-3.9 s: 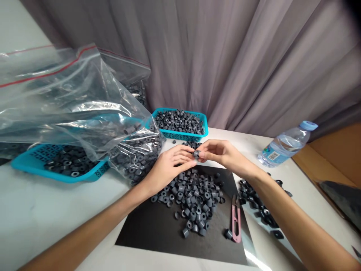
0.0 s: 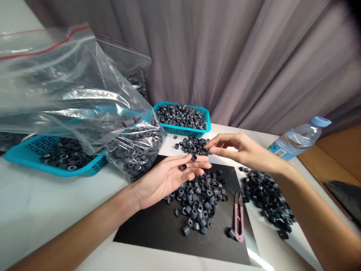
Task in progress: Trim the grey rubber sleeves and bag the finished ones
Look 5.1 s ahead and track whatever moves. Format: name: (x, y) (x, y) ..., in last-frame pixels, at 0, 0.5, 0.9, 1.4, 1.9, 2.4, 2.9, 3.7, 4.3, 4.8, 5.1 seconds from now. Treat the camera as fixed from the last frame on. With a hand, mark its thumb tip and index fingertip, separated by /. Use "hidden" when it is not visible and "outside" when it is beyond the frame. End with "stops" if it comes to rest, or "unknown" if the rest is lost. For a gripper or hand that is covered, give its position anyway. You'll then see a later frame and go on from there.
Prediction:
grey rubber sleeve: hidden hidden hidden hidden (203, 154) (203, 153) (206, 156) (205, 153) (205, 152) (180, 145) (179, 145)
left hand: (193, 158)/(208, 159) (190, 133)/(195, 133) (194, 144)/(197, 141) (201, 166)/(198, 165) (205, 158)/(202, 155) (202, 158)/(201, 152) (203, 152)/(203, 155) (201, 146)/(206, 153) (201, 148)/(205, 156) (189, 144)/(192, 140) (190, 143)/(190, 141)
right hand: (211, 151)/(205, 151) (222, 175)/(217, 169) (219, 158)/(219, 159) (214, 146)/(213, 149) (205, 158)/(203, 155) (213, 157)/(209, 151) (212, 159)/(207, 155) (212, 156)/(207, 152) (212, 154)/(207, 151) (211, 143)/(211, 144) (213, 145)/(212, 145)

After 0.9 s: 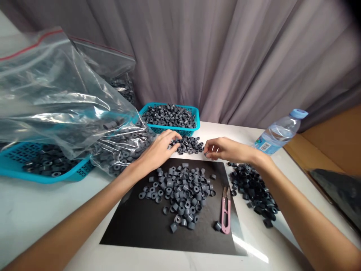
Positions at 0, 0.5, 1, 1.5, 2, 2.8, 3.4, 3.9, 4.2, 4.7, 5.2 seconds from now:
pile of grey rubber sleeves: (182, 190) (182, 190) (182, 190) (182, 190) (182, 190) (182, 190) (182, 190) (182, 190) (182, 190) (189, 193) (184, 203)
grey rubber sleeve: hidden hidden (189, 153) (189, 152) (192, 155) (191, 152) (191, 151) (168, 146) (167, 146) hidden hidden
left hand: (181, 144)/(184, 141) (188, 165)/(187, 164) (190, 157)/(189, 154) (188, 157)/(188, 152) (189, 151)/(190, 154) (186, 145)/(192, 152) (186, 148)/(192, 155) (177, 144)/(180, 140) (177, 144)/(178, 141) (188, 217)/(195, 170) (186, 191)/(193, 181)
right hand: (206, 156)/(207, 157) (202, 145)/(202, 148) (189, 157)/(189, 154) (198, 156)/(195, 150) (197, 158)/(194, 154) (197, 155)/(193, 151) (196, 153)/(193, 150) (199, 142)/(200, 142) (201, 144)/(200, 144) (203, 211)/(190, 169) (189, 191)/(188, 180)

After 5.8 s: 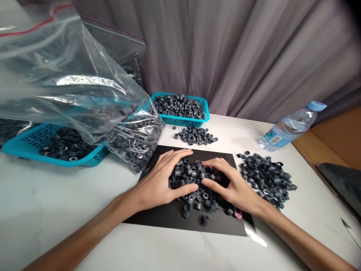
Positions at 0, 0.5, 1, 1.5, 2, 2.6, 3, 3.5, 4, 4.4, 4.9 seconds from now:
grey rubber sleeve: hidden (209, 239) (209, 239) (209, 239) (209, 239) (209, 239) (209, 239) (209, 239) (210, 241) (212, 233) (216, 223)
grey rubber sleeve: hidden hidden hidden hidden hidden hidden (154, 233) (154, 233) (154, 233) (170, 215) (187, 196)
left hand: (196, 187)/(193, 154) (181, 157)/(188, 151) (164, 139)/(184, 147) (165, 140)/(183, 149) (170, 145)/(180, 146) (178, 154)/(180, 152) (174, 150)/(174, 153) (168, 184)/(164, 188) (171, 194)/(162, 196) (158, 228)/(156, 227) (185, 198)/(181, 200)
right hand: (204, 181)/(200, 167) (212, 171)/(206, 164) (213, 169)/(209, 162) (205, 158)/(200, 158) (189, 153)/(190, 154) (179, 155)/(175, 154) (190, 152)/(186, 152) (196, 154)/(195, 156) (209, 253)/(206, 233) (218, 223)/(212, 218) (221, 230)/(212, 216)

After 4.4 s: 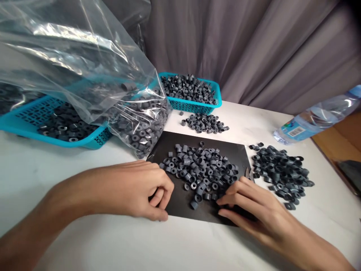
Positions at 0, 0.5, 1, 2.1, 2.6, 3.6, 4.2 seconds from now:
pink thread snips: (249, 175) (249, 175) (254, 190) (275, 171) (260, 183) (244, 191) (242, 188)
grey rubber sleeve: (221, 223) (225, 214) (229, 205) stops
grey rubber sleeve: (175, 203) (193, 185) hidden (210, 176) (216, 179) (225, 185) (227, 186)
left hand: (161, 215)/(160, 214) (191, 187)/(187, 188) (190, 182)/(189, 188) (208, 179)/(207, 174) (220, 182)/(219, 176) (226, 188)/(231, 181) (229, 187)/(231, 179)
right hand: (226, 214)/(219, 209) (229, 221)/(220, 206) (244, 203)/(245, 190) (275, 175)/(265, 166) (250, 189)/(242, 176) (241, 197)/(235, 178) (241, 195)/(238, 175)

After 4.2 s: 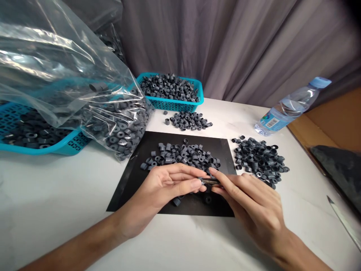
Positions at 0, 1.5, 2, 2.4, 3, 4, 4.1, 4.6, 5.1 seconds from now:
left hand: (204, 182)/(207, 174) (203, 178)/(207, 176) (200, 178)/(204, 176) (199, 177)/(202, 177) (196, 177)/(198, 174) (198, 177)/(199, 175) (197, 176)/(199, 174) (197, 178)/(199, 175) (197, 179)/(200, 177)
right hand: (220, 189)/(213, 170) (220, 190)/(214, 171) (221, 191)/(216, 172) (220, 191)/(217, 173) (219, 190)/(214, 170) (223, 188)/(221, 172) (221, 189)/(218, 171) stops

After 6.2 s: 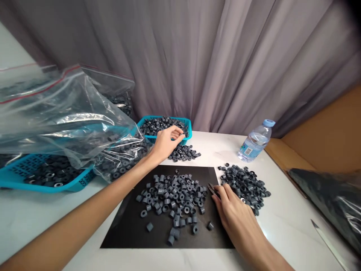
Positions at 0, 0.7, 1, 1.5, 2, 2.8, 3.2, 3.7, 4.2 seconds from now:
pink thread snips: (214, 191) (215, 190) (218, 191) (215, 183) stops
left hand: (187, 134)/(185, 135) (186, 132)/(187, 133) (195, 150)/(195, 150) (202, 190)/(203, 189) (200, 183)/(201, 187) (182, 131)/(183, 131) (187, 126)/(185, 129) (193, 159)/(191, 159) (192, 159)/(188, 162)
right hand: (216, 198)/(214, 193) (219, 195)/(220, 198) (218, 196)/(218, 191) (210, 198)/(206, 194) (213, 199)/(204, 187) (209, 200)/(202, 191) (208, 199)/(201, 192) (210, 196)/(203, 184) (211, 198)/(205, 192)

